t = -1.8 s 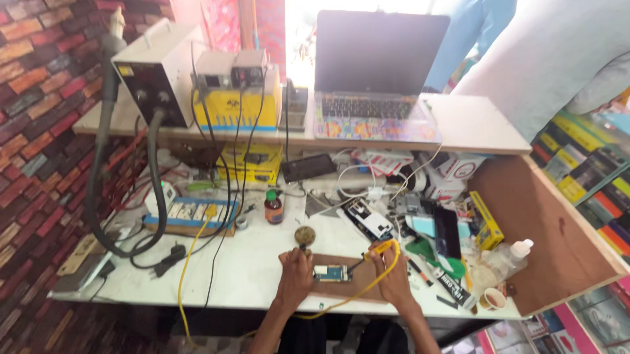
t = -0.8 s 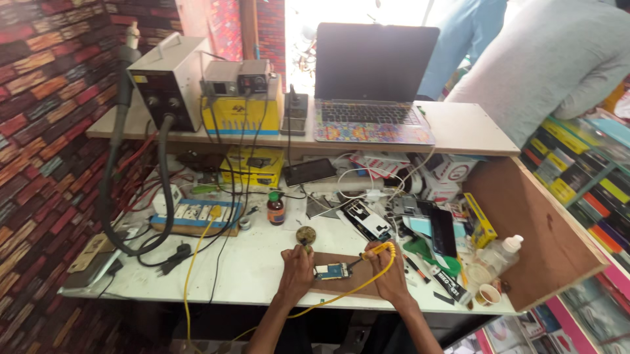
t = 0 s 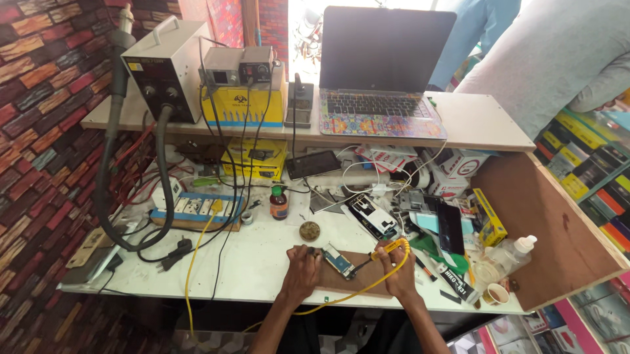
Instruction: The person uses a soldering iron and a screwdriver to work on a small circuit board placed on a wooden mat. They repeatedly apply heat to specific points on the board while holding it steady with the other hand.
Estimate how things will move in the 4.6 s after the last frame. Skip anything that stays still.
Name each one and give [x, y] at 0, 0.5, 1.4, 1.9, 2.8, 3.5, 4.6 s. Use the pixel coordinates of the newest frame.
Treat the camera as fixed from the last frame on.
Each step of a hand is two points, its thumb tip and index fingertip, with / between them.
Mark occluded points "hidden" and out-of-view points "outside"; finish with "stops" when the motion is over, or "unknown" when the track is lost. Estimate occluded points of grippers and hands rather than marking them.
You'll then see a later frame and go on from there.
yellow soldering iron: [382, 252] [383, 249] [394, 256] [396, 257] [399, 259] [398, 262] [398, 268]
black and green screwdriver: [313, 252] [301, 253] [318, 280] [341, 274] [329, 256] [312, 243] [325, 261]
small blue circuit board: [339, 262] [338, 264] [345, 279] [352, 276] [348, 273] [341, 273] [343, 275]
left hand: [319, 260]/[319, 255] [309, 258]/[311, 257] [323, 285]/[327, 280] [330, 287]/[338, 272] [323, 270]/[328, 261] [316, 251]/[319, 250] [318, 275]/[325, 259]
right hand: [380, 249]/[378, 250] [382, 247]/[380, 246] [393, 252]/[392, 252] [391, 254]/[391, 254] [397, 253]/[396, 256] [398, 256]/[397, 257] [395, 264]/[394, 265]

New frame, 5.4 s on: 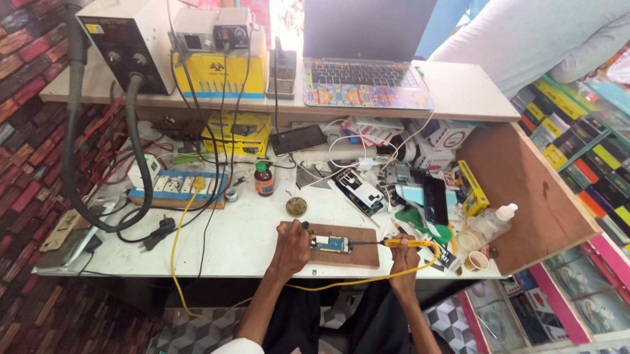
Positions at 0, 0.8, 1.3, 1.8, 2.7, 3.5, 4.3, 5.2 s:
yellow soldering iron: [399, 243] [400, 249] [401, 250] [400, 248] [401, 248] [391, 239] [399, 245] [395, 257]
right hand: [404, 237]/[394, 241] [412, 244]/[397, 246] [413, 245]/[399, 245] [410, 244]/[398, 250] [403, 239]/[397, 239] [390, 236]/[390, 231] [399, 242]/[397, 244] [406, 250]/[399, 253]

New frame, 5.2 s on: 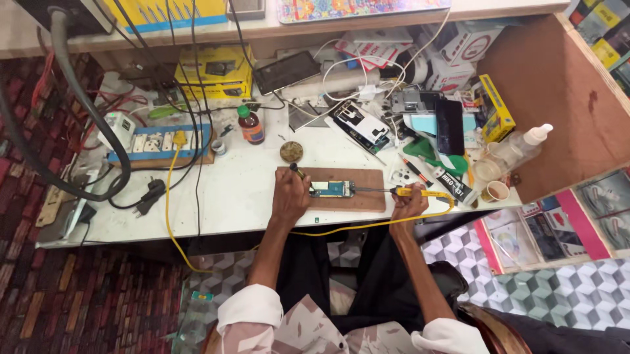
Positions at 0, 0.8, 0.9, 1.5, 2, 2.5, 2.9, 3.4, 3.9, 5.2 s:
yellow soldering iron: [408, 192] [395, 177] [391, 172] [387, 170] [385, 171] [384, 169] [385, 169] [384, 168] hidden [384, 161]
black and green screwdriver: [298, 172] [299, 174] [299, 174] [302, 170] [301, 170] [301, 170] [300, 171] [299, 168] [395, 65] [237, 171]
left hand: [308, 176]/[303, 179] [308, 178]/[302, 181] [307, 178]/[302, 181] [311, 177]/[303, 177] [311, 176]/[304, 179] [309, 176]/[303, 179] [309, 177]/[302, 181] [309, 174]/[302, 175] [384, 66]/[414, 66] [225, 183]/[257, 160]
right hand: [420, 183]/[412, 188] [394, 167]/[396, 172] [384, 166]/[390, 167] [380, 167]/[381, 168] [375, 169]/[378, 172] [374, 169]/[376, 170] [373, 170]/[376, 171] [372, 170]/[378, 170] [375, 177]/[381, 170] [371, 163]/[377, 161]

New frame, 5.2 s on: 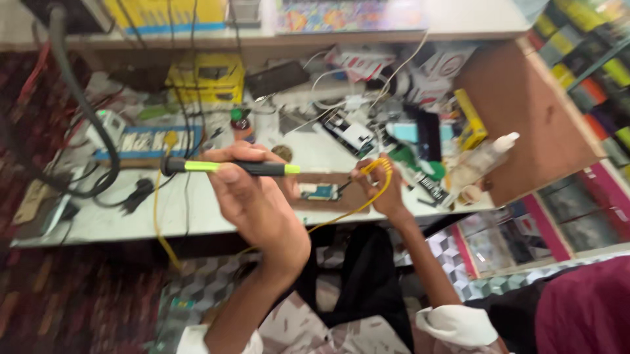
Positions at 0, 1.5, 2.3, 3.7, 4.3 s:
yellow soldering iron: [365, 170] [364, 176] [384, 180] [360, 183] [372, 188]
black and green screwdriver: [236, 168] [296, 175] [286, 174] stops
left hand: [226, 179]/[254, 160] [301, 184]/[294, 180] [294, 183]/[289, 181] stops
right hand: [353, 172]/[359, 171] [356, 175]/[361, 177] [389, 174]/[382, 175] [349, 185]/[358, 183] [367, 186]/[366, 186]

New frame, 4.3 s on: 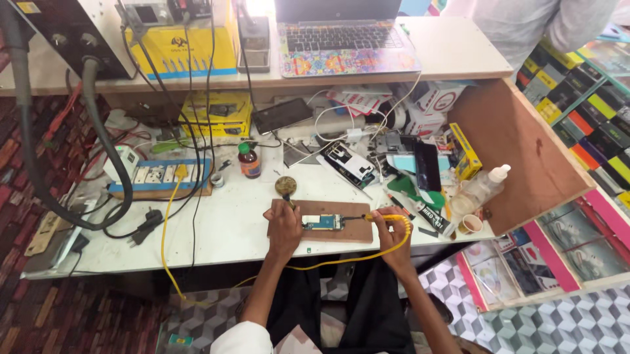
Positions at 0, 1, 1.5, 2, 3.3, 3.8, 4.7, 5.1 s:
yellow soldering iron: [379, 217] [378, 221] [395, 231] [391, 224] [368, 204] [371, 208] [385, 203] [369, 210]
black and green screwdriver: [289, 203] [292, 206] [293, 206] [292, 206] [297, 207] [292, 209] [300, 216] [302, 222]
left hand: [299, 210]/[293, 211] [300, 212]/[294, 209] [301, 212]/[292, 208] [301, 212]/[294, 212] [303, 213]/[297, 211] [301, 211]/[295, 216] [307, 214]/[301, 219] [309, 217]/[302, 224]
right hand: [374, 216]/[372, 216] [380, 217]/[381, 219] [419, 224]/[406, 232] [418, 216]/[403, 223] [365, 198]/[370, 199] [367, 205]/[370, 203] [396, 197]/[388, 196] [365, 210]/[364, 209]

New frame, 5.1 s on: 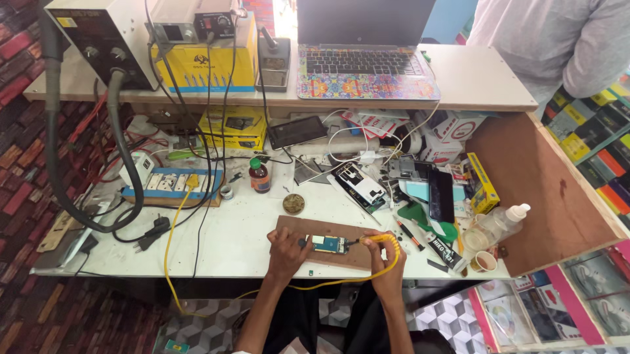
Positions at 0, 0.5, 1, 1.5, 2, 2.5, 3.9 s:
yellow soldering iron: [372, 239] [374, 250] [392, 241] [399, 251] [407, 255] [398, 254] [398, 258]
right hand: [367, 239]/[367, 237] [368, 249]/[368, 246] [394, 245]/[398, 241] [413, 249]/[407, 246] [421, 254]/[416, 253] [413, 252]/[408, 252] [417, 260]/[407, 260]

